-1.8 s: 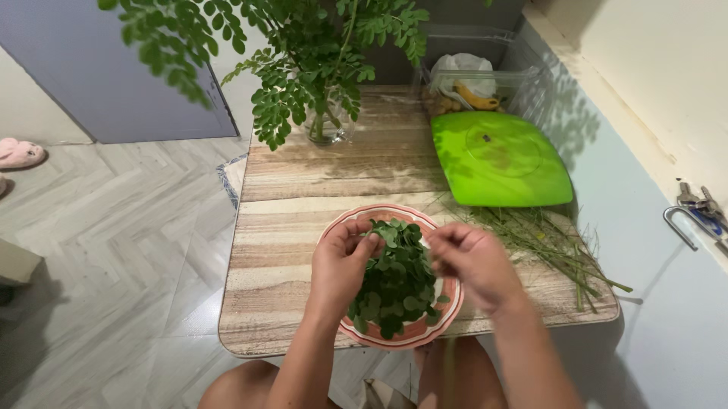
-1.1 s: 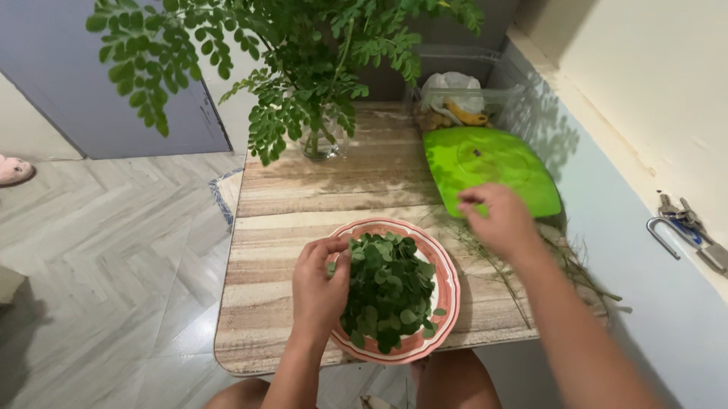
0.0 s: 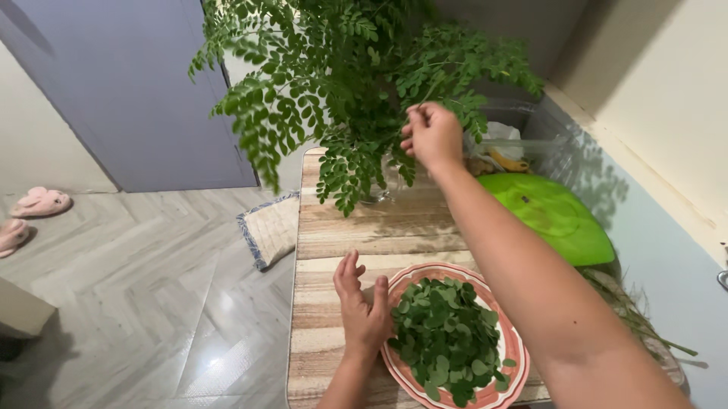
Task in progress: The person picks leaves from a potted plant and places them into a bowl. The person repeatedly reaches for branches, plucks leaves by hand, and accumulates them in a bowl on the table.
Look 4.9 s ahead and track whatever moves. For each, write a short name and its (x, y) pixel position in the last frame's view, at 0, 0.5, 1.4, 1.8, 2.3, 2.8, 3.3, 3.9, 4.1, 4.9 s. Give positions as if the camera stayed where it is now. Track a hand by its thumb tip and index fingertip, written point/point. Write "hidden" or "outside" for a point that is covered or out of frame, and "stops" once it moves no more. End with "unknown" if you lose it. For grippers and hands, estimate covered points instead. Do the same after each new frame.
long bare stalk: (419, 108) (442, 105) (596, 215) (532, 279) (537, 288) (544, 298) stops
large leafy branch: (461, 70) (461, 70) (461, 70) (461, 70) (461, 70) (449, 71) (456, 73) (467, 41) (494, 40) (646, 77)
right hand: (411, 110)/(406, 111) (461, 87)/(456, 88) (594, 132)/(579, 128) (490, 260)/(483, 257) (416, 185)/(411, 179) (378, 167)/(382, 154) (401, 159)/(407, 144) (405, 121)/(405, 106) (418, 112)/(415, 108) (527, 126)/(527, 104)

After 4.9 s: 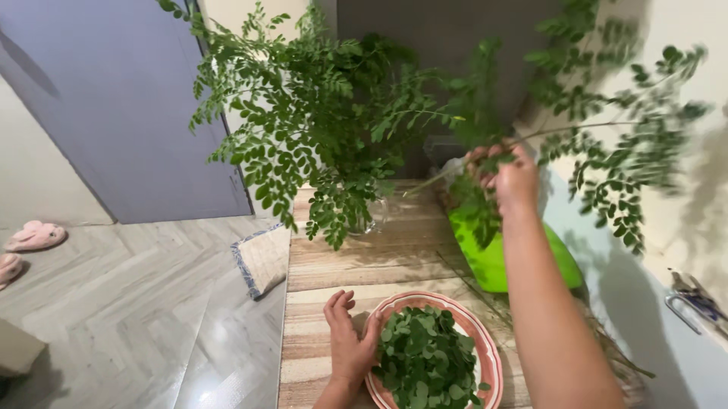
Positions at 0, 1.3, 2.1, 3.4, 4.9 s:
large leafy branch: (586, 127) (406, 177) (391, 181) (351, 219) (428, 140)
left hand: (377, 314)/(351, 293) (379, 286)/(381, 279) (373, 295)/(374, 285) (386, 333)/(398, 335) (410, 230)/(418, 223)
right hand: (495, 165)/(494, 146) (429, 278)/(406, 279) (554, 321)/(552, 314) (444, 330)/(440, 317) (410, 248)/(408, 238)

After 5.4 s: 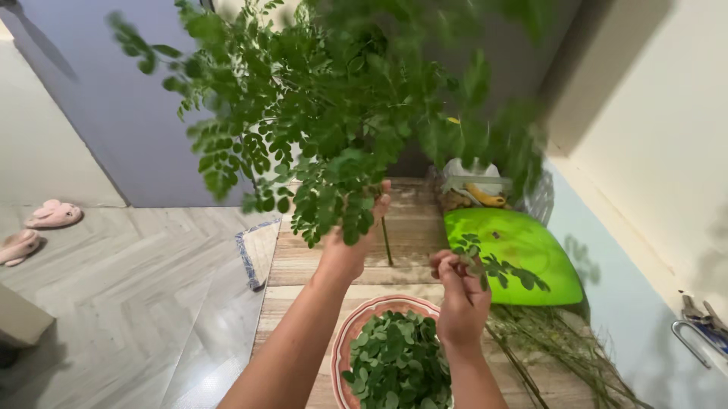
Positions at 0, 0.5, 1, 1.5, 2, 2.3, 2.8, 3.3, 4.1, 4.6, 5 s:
large leafy branch: (370, 91) (330, 77) (406, 142) stops
small leafy sprig: (491, 265) (491, 274) (467, 283) (413, 306) (394, 319) (397, 326) (390, 317) (390, 313) (398, 322) stops
left hand: (383, 197)/(389, 190) (330, 139)/(330, 135) (341, 212)/(326, 194) (406, 345)/(410, 337) (386, 366)/(390, 350) (389, 367)/(392, 359) (369, 350)/(367, 340) (368, 343)/(367, 332) (366, 347)/(361, 338) stops
right hand: (448, 266)/(444, 264) (447, 275)/(443, 277) (436, 297)/(429, 298) (410, 354)/(395, 344) (439, 353)/(428, 343) (440, 350)/(434, 341) (435, 345)/(434, 336) (422, 352)/(426, 331) (401, 366)/(404, 321) (411, 365)/(409, 326) (416, 351)/(417, 318)

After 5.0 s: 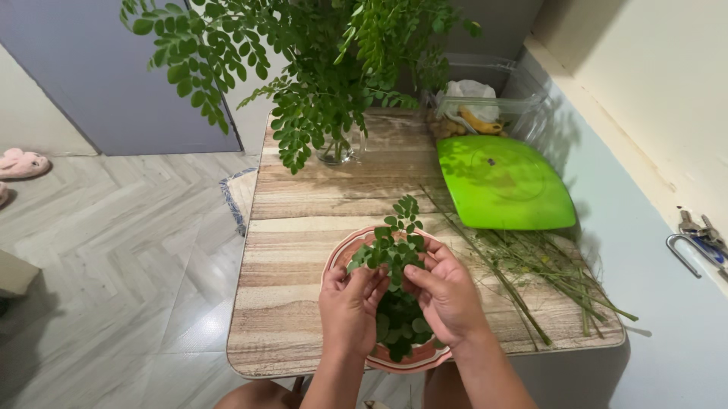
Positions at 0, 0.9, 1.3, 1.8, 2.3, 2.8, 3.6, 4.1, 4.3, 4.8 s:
small leafy sprig: (394, 241) (395, 238) (394, 228) (385, 220) (395, 222) (394, 223) (397, 223) (418, 229) (432, 232) (434, 232)
left hand: (366, 267)/(358, 262) (364, 263)/(360, 253) (370, 259)/(365, 244) (368, 256)/(362, 243) (377, 261)/(362, 259) (377, 260)/(367, 250) (382, 261)/(365, 265) (385, 263)/(378, 259) (394, 265)/(391, 256) (380, 253)/(383, 251)
right hand: (410, 268)/(411, 239) (410, 275)/(411, 238) (403, 272)/(406, 240) (404, 282)/(403, 239) (404, 276)/(407, 240) (403, 281)/(406, 239) (399, 272)/(411, 243) (401, 262)/(401, 249) (411, 256)/(408, 246) (417, 263)/(412, 261)

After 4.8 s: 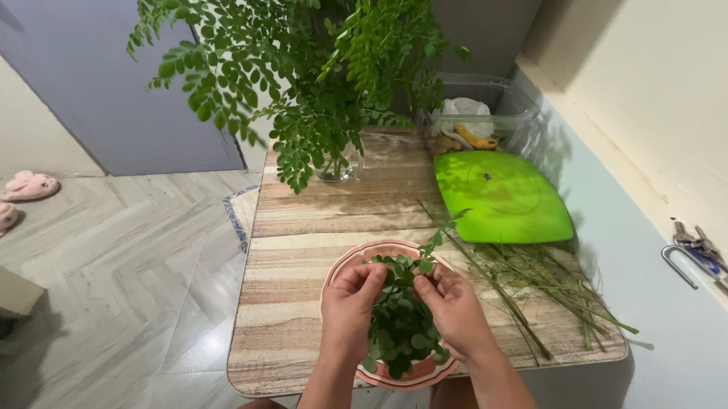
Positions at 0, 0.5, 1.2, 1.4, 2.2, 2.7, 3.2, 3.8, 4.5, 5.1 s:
small leafy sprig: (432, 248) (441, 244) (455, 251) (461, 249) (437, 237) (435, 238) (428, 234) (424, 237) (441, 231) (449, 235)
left hand: (379, 269)/(383, 268) (371, 268)/(373, 263) (381, 279)/(381, 275) (386, 286)/(382, 278) (407, 291)/(401, 279) (406, 291)/(403, 295) (400, 285)/(398, 287) (395, 277)/(395, 285) (414, 296)/(403, 288) (415, 303)/(407, 309)
right hand: (416, 278)/(411, 277) (430, 272)/(423, 271) (428, 278)/(426, 270) (432, 275)/(428, 268) (439, 274)/(445, 255) (437, 273)/(445, 253) (433, 276)/(442, 253) (433, 282)/(441, 254) (440, 272)/(453, 249) (440, 273)/(455, 253)

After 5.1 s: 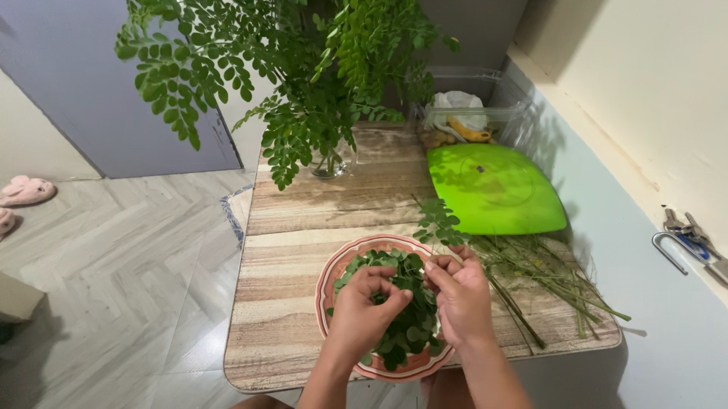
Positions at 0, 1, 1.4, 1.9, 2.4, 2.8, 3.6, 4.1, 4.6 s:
small leafy sprig: (439, 227) (393, 250) (386, 257) (399, 250) (407, 245) (405, 246) (400, 253) stops
left hand: (407, 295)/(399, 301) (384, 263)/(391, 266) (392, 274)/(391, 279) (388, 274)/(376, 266) (381, 278)/(372, 272) (400, 284)/(395, 286) (395, 278)/(393, 276) (403, 284)/(394, 280) (408, 288)/(397, 274)
right hand: (431, 265)/(445, 245) (413, 291)/(407, 272) (422, 272)/(407, 271) (415, 274)/(410, 267) (427, 267)/(425, 259) (419, 269)/(420, 260) stops

